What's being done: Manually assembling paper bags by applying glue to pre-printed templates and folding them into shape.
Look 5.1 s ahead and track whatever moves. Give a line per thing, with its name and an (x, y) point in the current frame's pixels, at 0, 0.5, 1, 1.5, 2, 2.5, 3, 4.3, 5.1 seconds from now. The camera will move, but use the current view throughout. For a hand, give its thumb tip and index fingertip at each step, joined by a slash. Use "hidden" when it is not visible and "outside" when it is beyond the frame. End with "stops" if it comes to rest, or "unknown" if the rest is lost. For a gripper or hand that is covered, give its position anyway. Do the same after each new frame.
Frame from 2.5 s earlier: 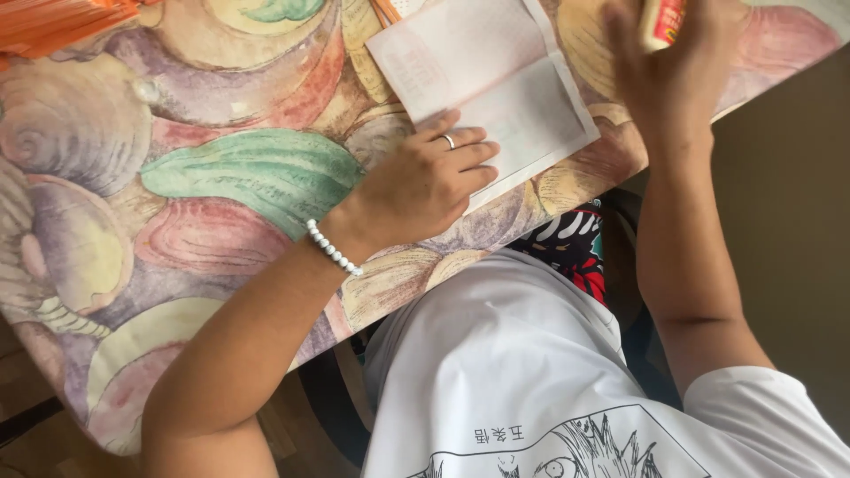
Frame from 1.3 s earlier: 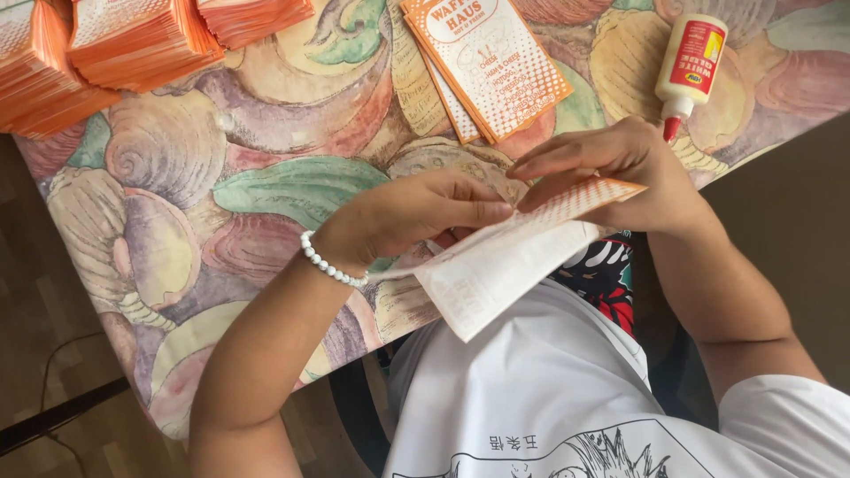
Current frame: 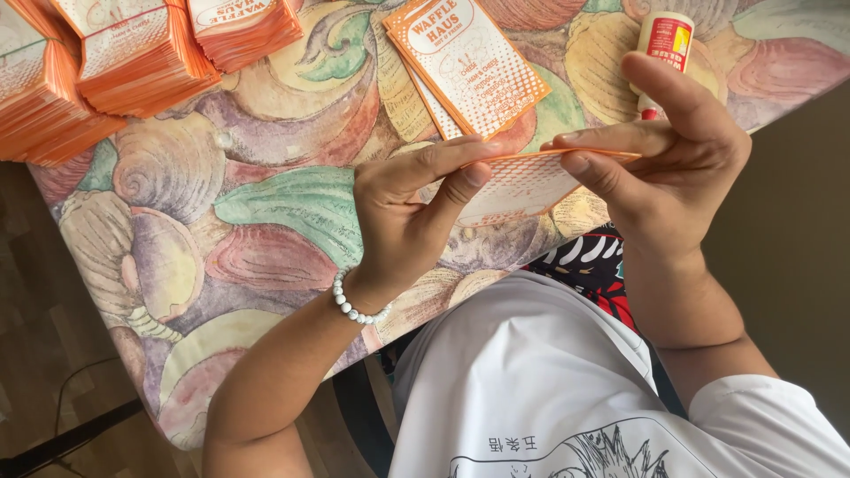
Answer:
orange and white Waffle Haus paper bag: (529, 183) (508, 184) (512, 150) (550, 148) (540, 155) (540, 159) (521, 200) (513, 200) outside
left hand: (484, 167)/(490, 148) (487, 176)/(500, 158) (431, 146)/(440, 91) (474, 153)/(475, 153) (457, 136)/(457, 142) (447, 133)/(458, 153) (473, 255)/(469, 198) (444, 255)/(461, 209) (465, 213)/(478, 167)
right hand: (566, 159)/(636, 59) (520, 166)/(526, 164) (554, 188)/(585, 96) (615, 131)/(691, 37) (618, 110)/(718, 23) (612, 97)/(697, 18) (531, 141)/(525, 112) (575, 125)/(561, 132) outside

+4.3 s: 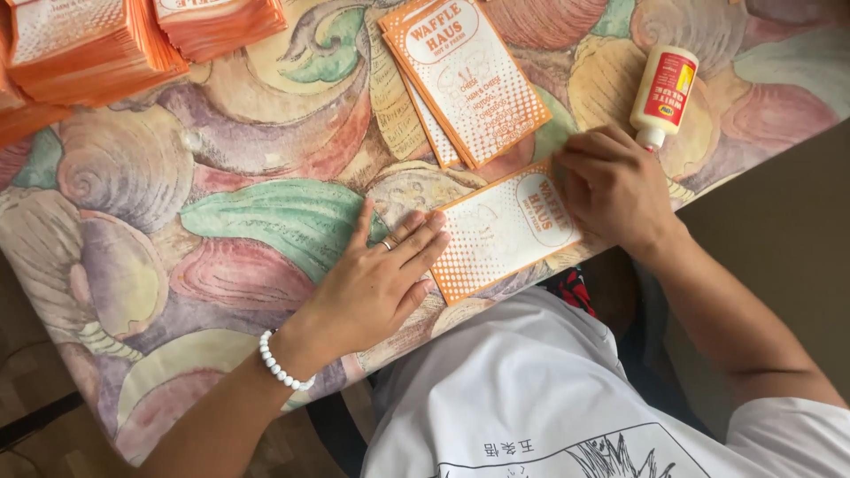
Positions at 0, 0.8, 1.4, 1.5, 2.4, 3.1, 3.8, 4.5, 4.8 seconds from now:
white glue bottle with red label: (664, 96) (664, 96) (664, 96) (664, 96) (664, 96) (668, 92) (678, 149) (551, 208) (593, 170)
orange and white Waffle Haus paper bag: (505, 231) (738, 8) outside outside outside outside outside hidden hidden
orange and white Waffle Haus paper bag: (466, 77) (466, 77) (466, 77) (456, 69) (468, 81) (473, 87) (471, 91) stops
left hand: (431, 284)/(450, 236) (456, 247)/(474, 202) (448, 201)/(451, 138) (449, 199)/(454, 142) (436, 203)/(452, 156) (446, 219)/(467, 159) (436, 212)/(455, 188) (441, 216)/(456, 196) (434, 210)/(452, 197)
right hand: (573, 157)/(557, 161) (764, 12)/outside (509, 108)/(524, 48) (499, 115)/(507, 39) (488, 184)/(491, 108) (640, 75)/(685, 52) (671, 151)/(685, 112) (506, 205)/(518, 190) (560, 158)/(581, 148)

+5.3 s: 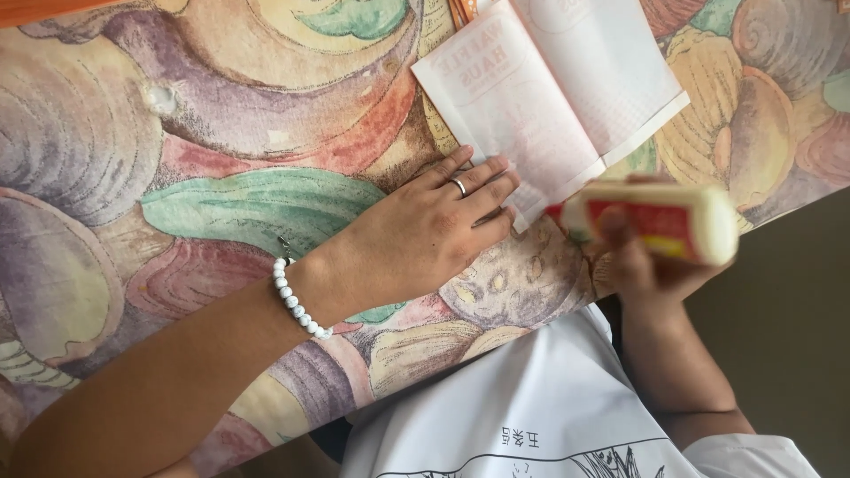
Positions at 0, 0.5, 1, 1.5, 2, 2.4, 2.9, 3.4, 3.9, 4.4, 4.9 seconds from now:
white glue bottle with red label: (647, 222) (643, 214) (646, 213) (691, 175) (828, 142) outside outside (702, 231) (682, 237) (695, 231) (693, 232)
orange and white Waffle Haus paper bag: (552, 96) (551, 92) (549, 93) (549, 92) (554, 116) (571, 152) (551, 114) (568, 99) (576, 103) (563, 100) (562, 98)
left hand: (485, 232)/(506, 217) (481, 227)/(505, 214) (481, 227)/(505, 214) (483, 228)/(504, 215) (501, 226)/(527, 209) (540, 220)/(568, 192) (553, 166)/(590, 162) (576, 184)/(610, 139) (565, 216)/(597, 171) (541, 224)/(583, 171) (540, 225)/(580, 173)
right hand: (613, 203)/(634, 185) (618, 196)/(640, 179) (616, 195)/(637, 178) (660, 158)/(686, 143) (834, 119)/(805, 120) outside outside (654, 218)/(677, 199) (618, 220)/(645, 204) (644, 204)/(665, 195) (638, 212)/(661, 200)

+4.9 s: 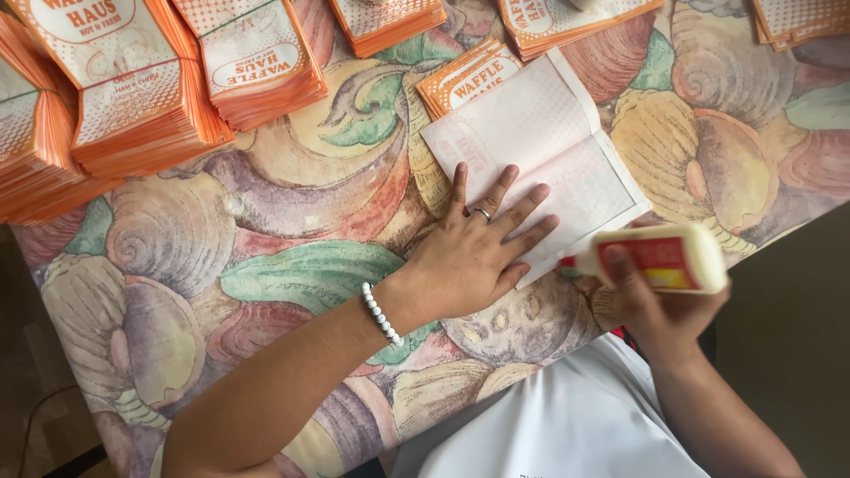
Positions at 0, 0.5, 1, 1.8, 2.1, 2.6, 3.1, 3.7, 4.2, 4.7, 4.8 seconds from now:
white glue bottle with red label: (651, 259) (659, 257) (703, 235) (738, 214) (748, 203) (718, 119) stops
orange and white Waffle Haus paper bag: (534, 165) (536, 165) (535, 166) (530, 165) (530, 164) (531, 159) (537, 151) (536, 273) (582, 231) (563, 211) (560, 219)
left hand: (532, 269)/(559, 221) (532, 271)/(560, 222) (529, 273)/(560, 221) (526, 273)/(556, 221) (526, 271)/(556, 219) (502, 245)/(532, 230) (495, 246)/(523, 241) (482, 187)/(499, 247) (511, 222)/(520, 219) (503, 227)/(505, 187) (517, 221)/(511, 160)
right hand: (613, 249)/(635, 236) (628, 244)/(648, 233) (673, 217)/(691, 210) (707, 196)/(722, 194) (720, 186)/(735, 182) (687, 112)/(832, 42) (579, 163)/(611, 66) (578, 242)/(564, 233) (809, 190)/(645, 66) (591, 184)/(648, 99) (583, 196)/(634, 113)

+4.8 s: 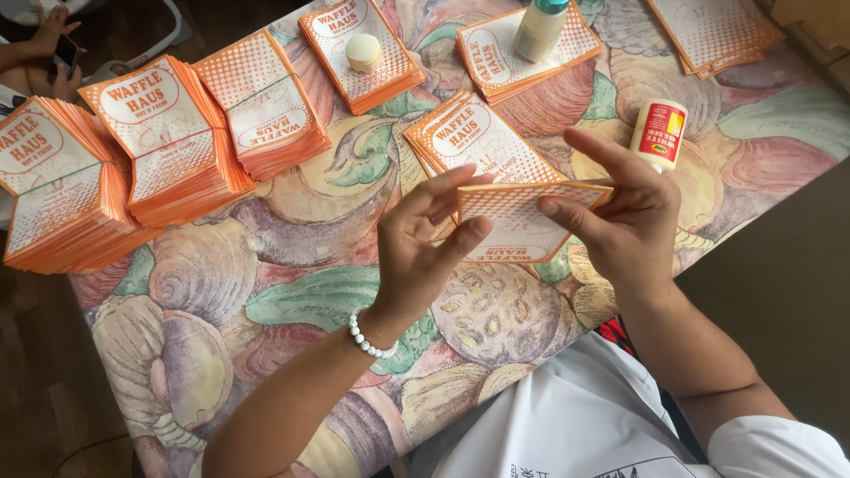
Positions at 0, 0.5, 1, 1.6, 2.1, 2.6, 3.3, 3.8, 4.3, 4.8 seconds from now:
orange and white Waffle Haus paper bag: (525, 222) (506, 240) (490, 240) (504, 227) (527, 218) (532, 216) (565, 255) (558, 262) (562, 267) (555, 282)
left hand: (487, 224)/(479, 178) (478, 216)/(487, 203) (465, 220)/(479, 206) (453, 199)/(442, 172) (451, 196)/(452, 195) (453, 197)/(452, 197) (478, 248)/(479, 224) (512, 338)/(510, 269) (512, 347)/(507, 275) (515, 357)/(512, 286)
right hand: (543, 202)/(573, 134) (547, 210)/(580, 140) (509, 213)/(515, 208) (558, 238)/(577, 142) (584, 204)/(640, 121) (596, 190)/(658, 110) (583, 198)/(584, 161) (526, 265)/(520, 251) (594, 217)/(585, 207) (540, 257)/(522, 253)

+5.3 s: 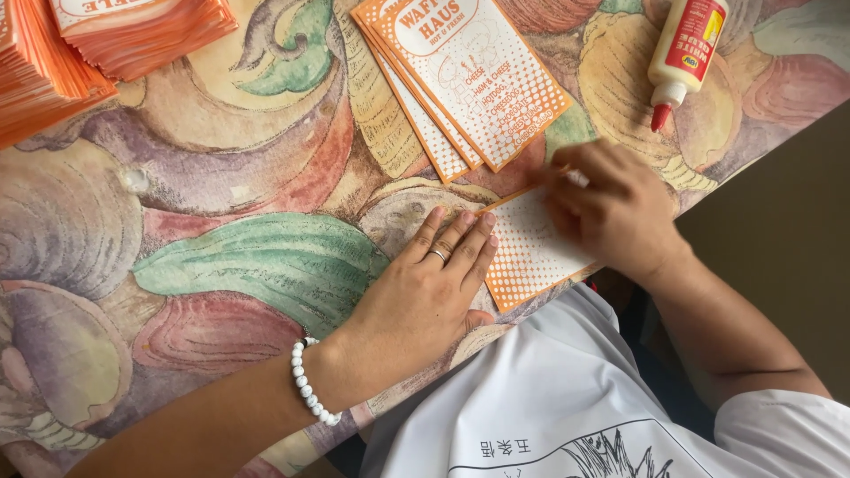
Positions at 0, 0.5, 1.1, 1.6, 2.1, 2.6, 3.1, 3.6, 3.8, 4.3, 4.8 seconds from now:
orange and white Waffle Haus paper bag: (551, 239) (559, 239) (565, 208) (579, 246) (640, 200) hidden hidden hidden hidden hidden hidden
orange and white Waffle Haus paper bag: (474, 73) (474, 73) (474, 73) (474, 73) (474, 73) (474, 73) (474, 50) (479, 67) (480, 58) (486, 77) (496, 90)
left hand: (492, 319)/(495, 236) (490, 322)/(495, 238) (525, 351)/(525, 255) (523, 372)/(550, 293) (570, 347)/(566, 313) unknown
right hand: (549, 183)/(551, 185) (603, 171)/(582, 168) (582, 308)/(631, 204) (599, 308)/(632, 324) (684, 218)/(697, 206) outside (538, 101)/(554, 39) (548, 97)/(570, 84) (581, 82)/(580, 86) (482, 222)/(494, 189) (609, 128)/(617, 76)

